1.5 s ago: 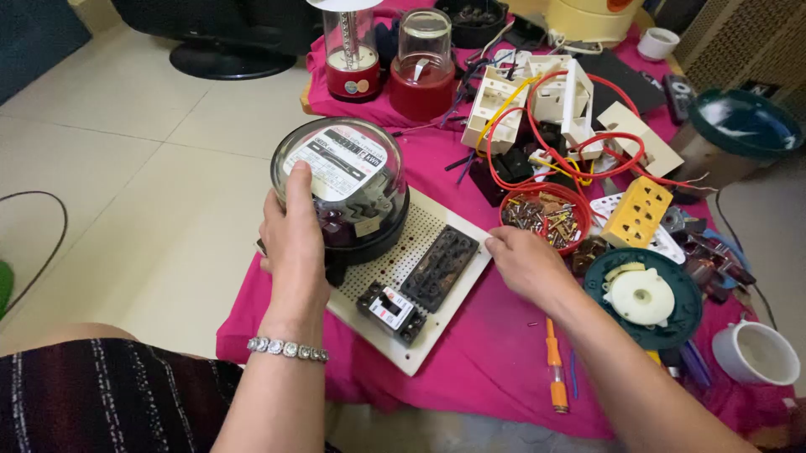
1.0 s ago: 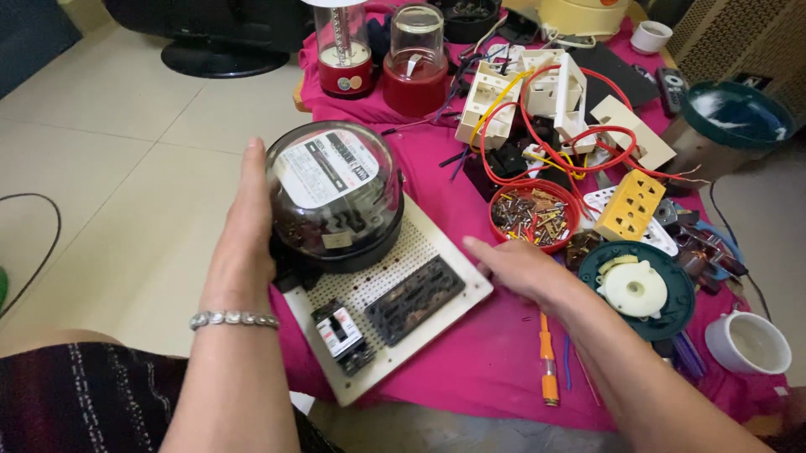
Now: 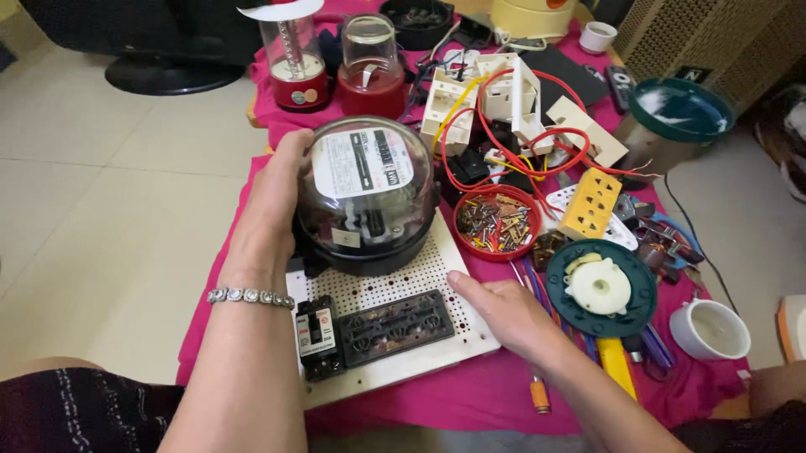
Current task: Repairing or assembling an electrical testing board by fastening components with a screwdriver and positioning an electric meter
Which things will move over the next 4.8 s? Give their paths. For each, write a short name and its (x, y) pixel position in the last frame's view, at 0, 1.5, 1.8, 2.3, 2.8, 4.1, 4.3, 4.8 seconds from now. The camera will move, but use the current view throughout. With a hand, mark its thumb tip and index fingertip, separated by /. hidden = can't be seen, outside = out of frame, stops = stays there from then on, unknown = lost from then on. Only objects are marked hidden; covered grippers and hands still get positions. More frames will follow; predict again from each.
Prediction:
black rectangular socket block: (394, 327) (394, 327) (394, 327) (428, 314) stops
left hand: (324, 126)/(314, 155) (297, 174)/(276, 162) (385, 252)/(387, 243) (417, 339)/(415, 295) (422, 339)/(421, 290) (420, 343)/(422, 294) (418, 342)/(422, 292) (421, 336)/(422, 290)
right hand: (455, 282)/(466, 322) (481, 276)/(483, 277) (489, 290)/(471, 266) (484, 271)/(476, 250) (483, 278)/(482, 266) (465, 281)/(464, 270) stops

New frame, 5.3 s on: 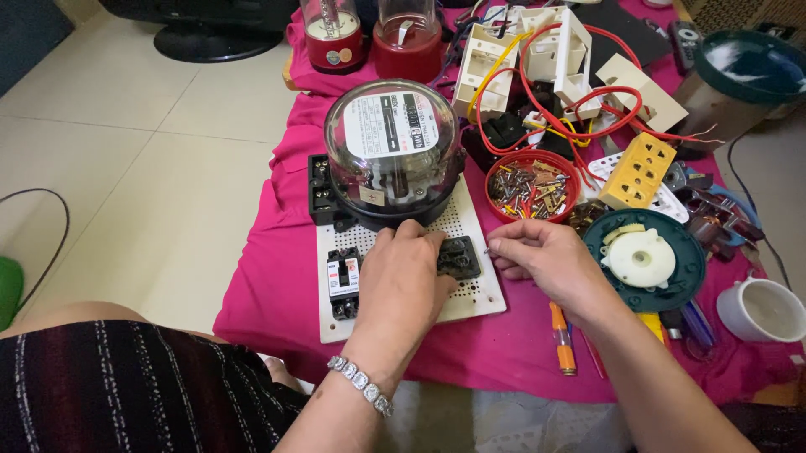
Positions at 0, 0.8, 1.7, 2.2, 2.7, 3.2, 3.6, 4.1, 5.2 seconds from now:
black rectangular socket block: (455, 259) (454, 268) (456, 268) (459, 281) stops
small metal screw: (486, 249) (486, 250) (486, 251) (487, 251) (489, 252) (493, 279) (493, 280) (489, 285) (476, 295)
left hand: (449, 289)/(442, 240) (444, 299)/(440, 250) (443, 295)/(445, 250) (446, 309)/(445, 261) (446, 307)/(446, 259) (445, 306)/(443, 260) (441, 306)/(443, 263) (446, 308)/(444, 261) (445, 312)/(444, 264)
right hand: (494, 247)/(492, 237) (494, 247)/(491, 239) (493, 249)/(490, 240) (495, 249)/(492, 239) (495, 249)/(494, 240) (501, 280)/(497, 267) (503, 283)/(499, 269) (498, 286)/(493, 272) (487, 299)/(479, 290)

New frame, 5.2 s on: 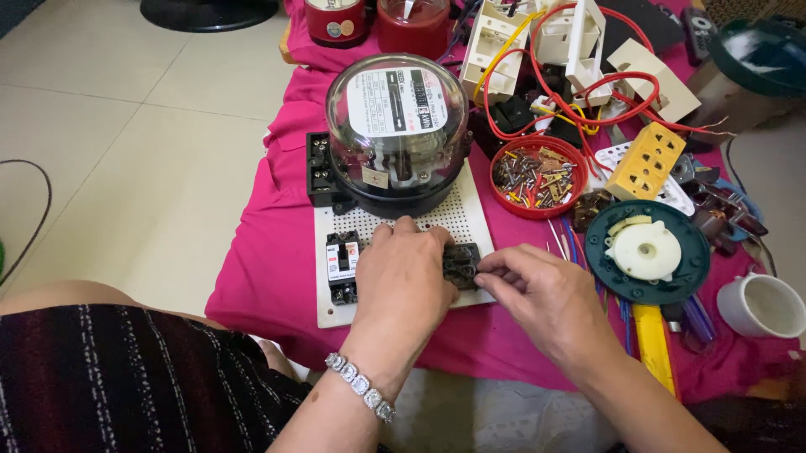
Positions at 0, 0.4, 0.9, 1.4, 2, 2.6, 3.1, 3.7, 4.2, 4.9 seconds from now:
black rectangular socket block: (458, 267) (460, 265) (385, 275) (389, 275) (389, 274) (387, 277) (476, 260) stops
left hand: (444, 296)/(443, 247) (445, 287)/(444, 245) (465, 271)/(460, 264) (469, 269)/(462, 262) (470, 268)/(462, 261) (468, 268)/(460, 263) (458, 269)/(452, 257) (458, 276)/(449, 264) stops
right hand: (487, 284)/(479, 274) (479, 294)/(483, 272) (491, 286)/(489, 275) (486, 288)/(490, 276) (493, 287)/(493, 272) (493, 286)/(492, 274) (490, 287)/(491, 275) (495, 291)/(494, 275) (488, 295)/(490, 270) (492, 289)/(494, 282)

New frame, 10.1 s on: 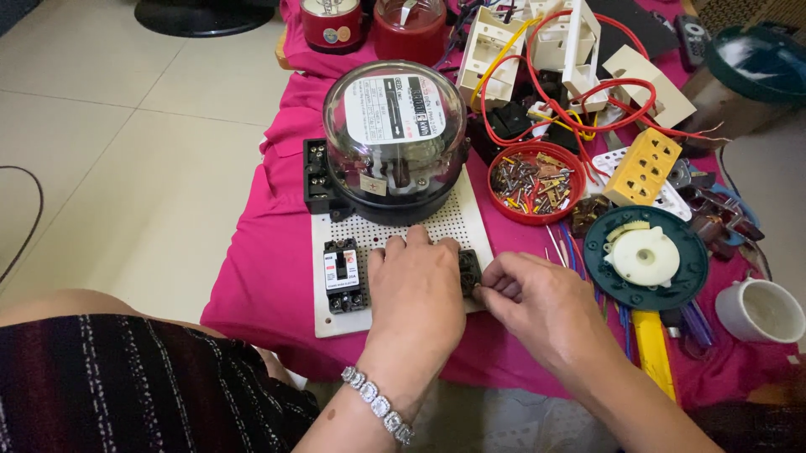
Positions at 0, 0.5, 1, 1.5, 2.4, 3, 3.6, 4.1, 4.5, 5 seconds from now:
red-handled screwdriver: (554, 245) (554, 245) (554, 245) (554, 245) (566, 329) (597, 205) (684, 142) (589, 174) (556, 178) (547, 178)
left hand: (444, 278)/(440, 264) (443, 281)/(441, 265) (443, 282)/(439, 267) (438, 280)/(442, 265) (441, 281)/(443, 265) (465, 297)/(480, 253) stops
right hand: (491, 301)/(493, 296) (488, 299)/(490, 288) (489, 297)/(491, 292) (574, 293)/(591, 302) (559, 307)/(576, 285) (575, 226)/(567, 209) (610, 181)/(581, 200) (532, 225)/(524, 246) (512, 237)/(515, 244) (505, 233)/(520, 245)

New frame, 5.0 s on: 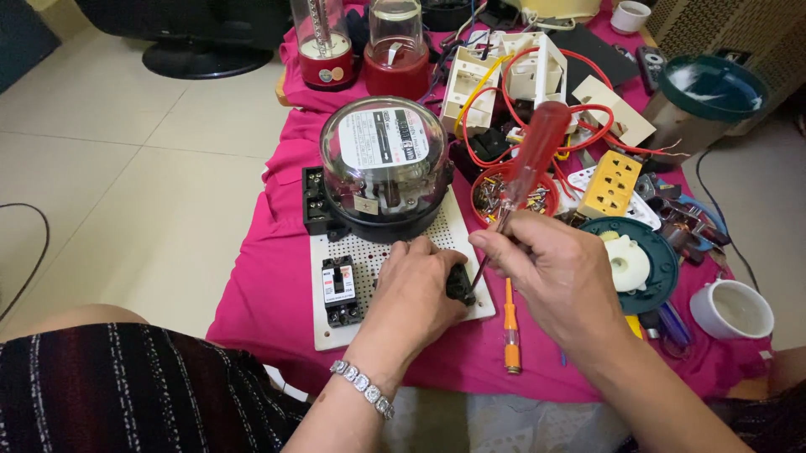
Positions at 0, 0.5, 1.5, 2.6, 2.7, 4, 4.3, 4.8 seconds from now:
black rectangular socket block: (457, 286) (457, 287) (461, 296) stops
red-handled screwdriver: (514, 191) (518, 194) (505, 168) (507, 172) (506, 173) (520, 179) (522, 173) (508, 178)
left hand: (451, 310)/(462, 264) (455, 314)/(462, 262) (476, 281)/(474, 276) (477, 274)/(473, 278) (478, 274)/(477, 274) (481, 285)/(488, 281) (478, 284)/(493, 282) (474, 289)/(491, 287)
right hand: (482, 242)/(497, 252) (484, 242)/(511, 264) (487, 220)/(477, 213) (474, 125)/(451, 80) (467, 111)/(440, 124) (478, 103)/(457, 112) (474, 139)/(439, 138) (475, 95)/(436, 109)

